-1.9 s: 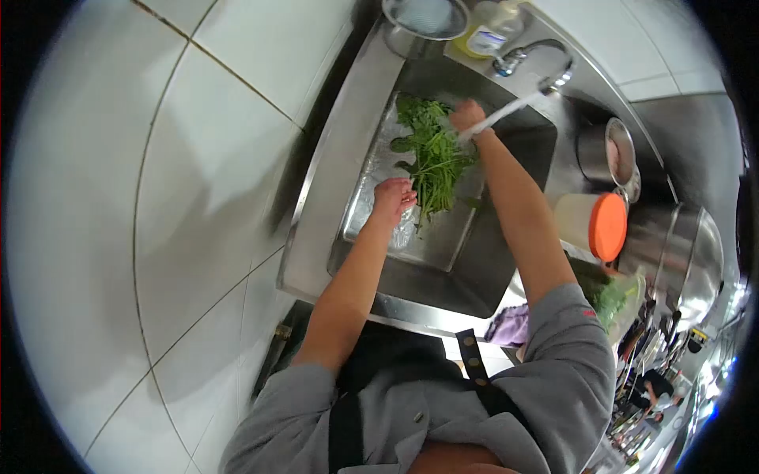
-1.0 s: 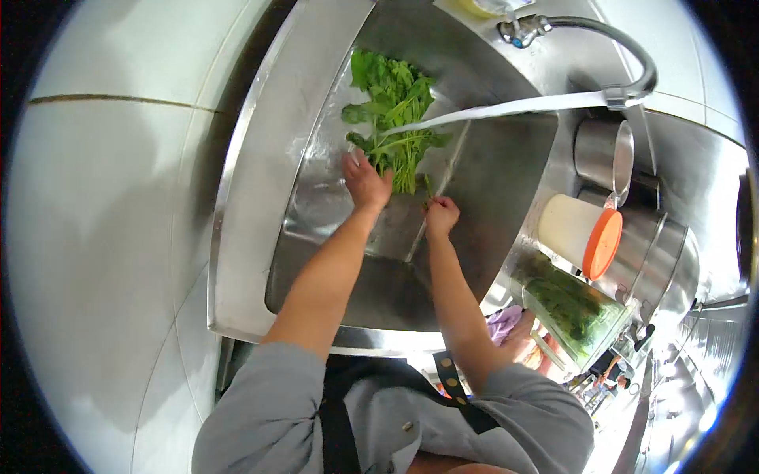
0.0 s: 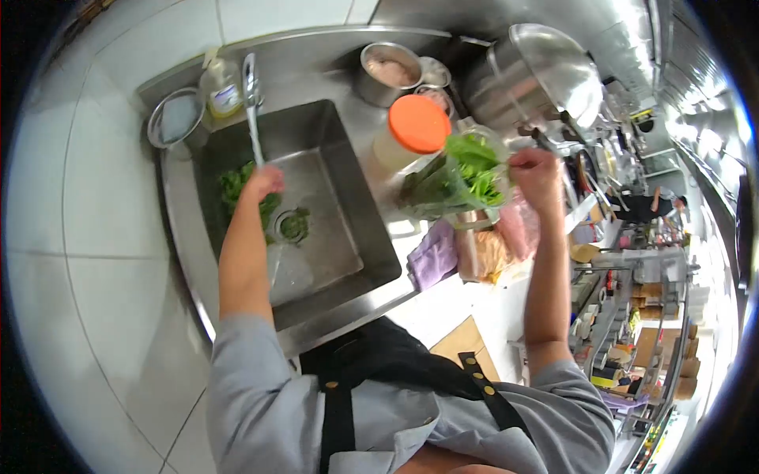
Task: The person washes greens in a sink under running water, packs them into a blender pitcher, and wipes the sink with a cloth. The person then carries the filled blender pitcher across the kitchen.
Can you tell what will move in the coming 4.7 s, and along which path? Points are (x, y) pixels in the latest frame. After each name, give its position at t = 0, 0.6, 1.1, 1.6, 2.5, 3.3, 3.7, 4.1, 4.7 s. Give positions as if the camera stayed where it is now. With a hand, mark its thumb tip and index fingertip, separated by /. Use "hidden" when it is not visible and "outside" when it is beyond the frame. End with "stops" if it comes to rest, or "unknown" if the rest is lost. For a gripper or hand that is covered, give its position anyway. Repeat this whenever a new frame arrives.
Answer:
bunch of leafy greens: (241, 192) (241, 192) (241, 192) (261, 212) (254, 200) (266, 204) (266, 204) (255, 208) (264, 193)
left hand: (280, 170)/(281, 170) (299, 238)/(288, 222) (297, 217)/(298, 203) (283, 187)/(281, 188) (266, 235)/(235, 227) (261, 278)/(263, 279) (266, 145)/(266, 146) (261, 236)/(242, 234) (277, 217)/(275, 220)
right hand: (516, 167)/(513, 163) (401, 268)/(399, 255) stops

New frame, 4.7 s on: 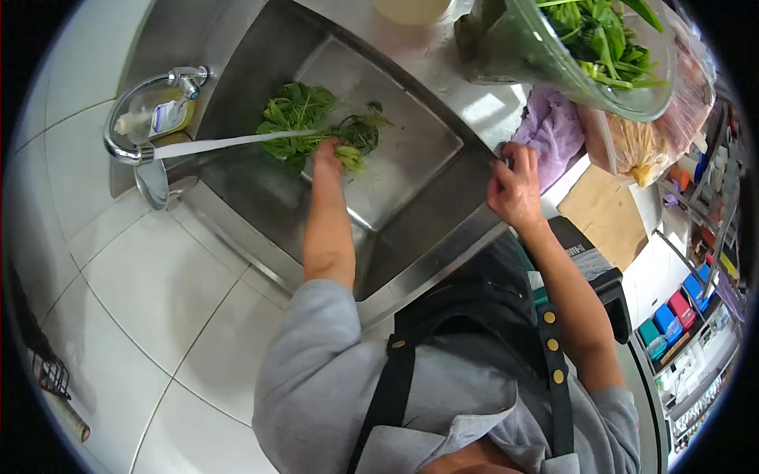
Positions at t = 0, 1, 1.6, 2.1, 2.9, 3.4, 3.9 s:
bunch of leafy greens: (305, 126) (330, 100) (282, 95) (245, 110) (233, 128) (283, 162) (334, 231)
left hand: (336, 137)/(337, 139) (375, 120)/(367, 124) (275, 126)/(272, 130) (233, 140)/(233, 144) (236, 129)/(234, 129) (245, 203)/(254, 168) (335, 222)/(330, 197)
right hand: (502, 179)/(500, 167) (503, 179)/(500, 166) (499, 183)/(501, 173) (371, 184)/(349, 145) (240, 107)/(234, 103) (324, 178)/(280, 113) (346, 227)/(339, 212)

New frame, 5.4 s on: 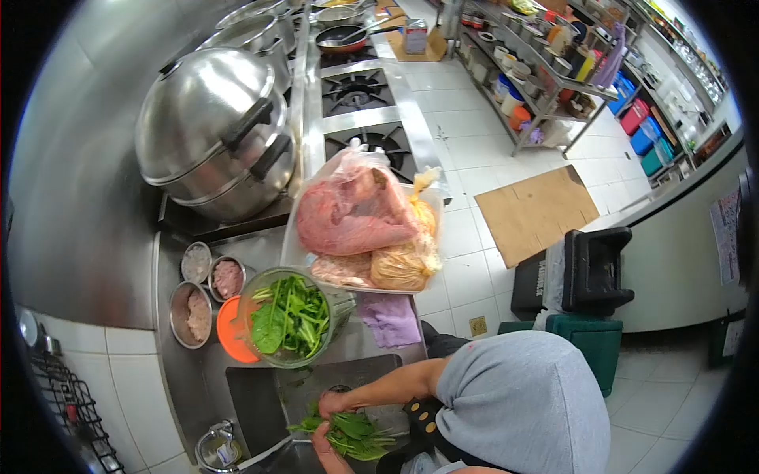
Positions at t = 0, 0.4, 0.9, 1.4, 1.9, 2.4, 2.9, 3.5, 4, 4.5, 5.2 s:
bunch of leafy greens: (351, 434) (365, 432) (365, 447) (367, 440) (364, 444) (355, 446) (321, 450) (322, 440) (332, 455) (361, 450) outside
handful of torn green leaves: hidden (358, 405) (296, 434) (273, 313) (285, 339) (275, 316) (286, 317) stops
handful of green stems: hidden hidden hidden hidden hidden hidden hidden (363, 431) (362, 401) (264, 412) (326, 411)
left hand: (319, 423)/(320, 416) (339, 433)/(340, 432) (338, 449)/(334, 445) (339, 443)/(332, 440) (337, 444)/(332, 441) (326, 449)/(322, 443) (291, 453)/(287, 451) (302, 443)/(301, 445) (327, 448)/(329, 446) (357, 445)/(358, 443) (316, 471)/(296, 461)
right hand: (331, 419)/(332, 417) (335, 402)/(333, 392) (276, 436)/(259, 422) (291, 326)/(277, 302) (281, 342)/(244, 322) (292, 314)/(287, 316) (346, 447)/(310, 439) (329, 437)/(329, 431) (342, 405)/(336, 395) (240, 417)/(227, 411) (309, 413)/(297, 410)

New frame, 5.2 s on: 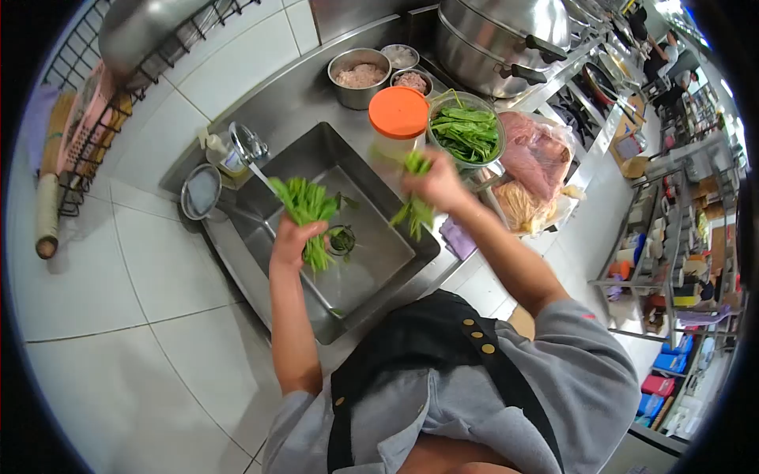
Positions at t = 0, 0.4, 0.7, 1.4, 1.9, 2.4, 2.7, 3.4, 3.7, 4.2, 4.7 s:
bunch of leafy greens: (308, 213) (493, 131) (495, 134) (474, 137) (473, 130) (486, 131) (481, 130) (487, 130) (476, 131) (468, 133) (468, 133)
handful of green stems: (416, 193) (384, 261) (386, 261) (378, 266) (383, 261) (382, 261) (379, 260) (383, 262) (380, 267) (406, 248) (418, 254)
left hand: (324, 224)/(319, 203) (471, 128)/(491, 98) (477, 152)/(504, 109) (464, 134)/(467, 121) (461, 104)/(441, 105) (479, 145)/(491, 112) (476, 114)/(491, 106) (475, 123)/(469, 106) (479, 154)/(472, 140) (434, 93)/(417, 94) (326, 196)/(316, 201)
right hand: (405, 180)/(403, 169) (380, 257)/(373, 248) (381, 258)/(374, 251) (375, 267)/(367, 261) (380, 259)/(373, 252) (381, 262)/(373, 253) (377, 262)/(370, 255) (381, 264)/(372, 257) (380, 265)/(371, 258) (397, 235)/(395, 228) (412, 251)/(415, 242)

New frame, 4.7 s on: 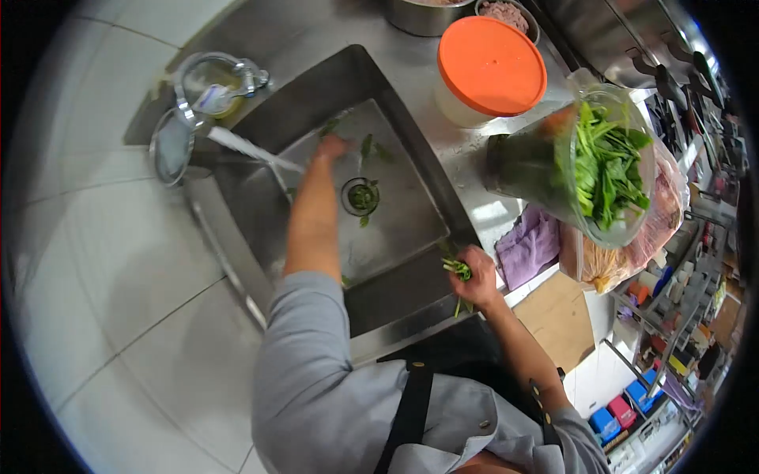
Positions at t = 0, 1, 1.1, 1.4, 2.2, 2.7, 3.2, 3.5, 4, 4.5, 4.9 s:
handful of green stems: (460, 278) (458, 272) (458, 272) (456, 272) (452, 259) (450, 260) (447, 262) (457, 254) (458, 270) (636, 116) (637, 186)
small clump of loose leaves: (369, 147) (349, 249) (357, 262) (361, 269) (310, 242) hidden (679, 212) (613, 146) hidden hidden hidden
left hand: (351, 141)/(336, 144) (346, 259)/(338, 244) (352, 266)/(346, 256) (370, 282)/(367, 275) (325, 222)/(318, 220) unknown
right hand: (453, 269)/(461, 262) (452, 265)/(458, 258) (452, 266)/(458, 257) (451, 264)/(459, 256) (452, 263)/(461, 256) (455, 267)/(462, 256) (461, 275)/(464, 260) (471, 254)/(475, 241) (463, 255)/(473, 245) (635, 108)/(638, 64) (665, 192)/(666, 164)

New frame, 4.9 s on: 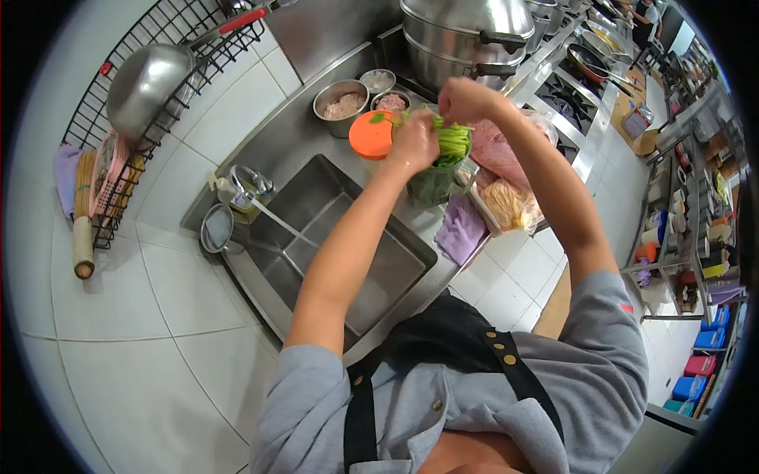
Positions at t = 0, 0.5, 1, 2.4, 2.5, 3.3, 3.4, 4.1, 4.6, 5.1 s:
handful of green stems: (448, 137) (427, 142) (442, 146) (432, 144) stops
small pale stem scrap: hidden hidden hidden (534, 267) (518, 226) (436, 126) (422, 112) (483, 214) hidden hidden
green trash bin lid: hidden hidden hidden (531, 342) (531, 342) (531, 342) (531, 342) (531, 342) (509, 431) (537, 420)
left hand: (438, 132)/(435, 118) (387, 110)/(381, 107) (435, 127)/(444, 117) (436, 104)/(434, 102) (433, 99)/(431, 97) (380, 147)/(387, 126) (388, 142)/(397, 122) (428, 117)/(419, 110) (430, 101)/(427, 101) (432, 102)/(430, 101)
right hand: (449, 125)/(446, 114) (458, 143)/(455, 129) (427, 116)/(426, 108) (535, 268)/(534, 271) (523, 226)/(522, 227) (439, 115)/(431, 114) (441, 107)/(436, 107) (496, 217)/(496, 215) (513, 418)/(514, 417) (520, 419)/(524, 418)

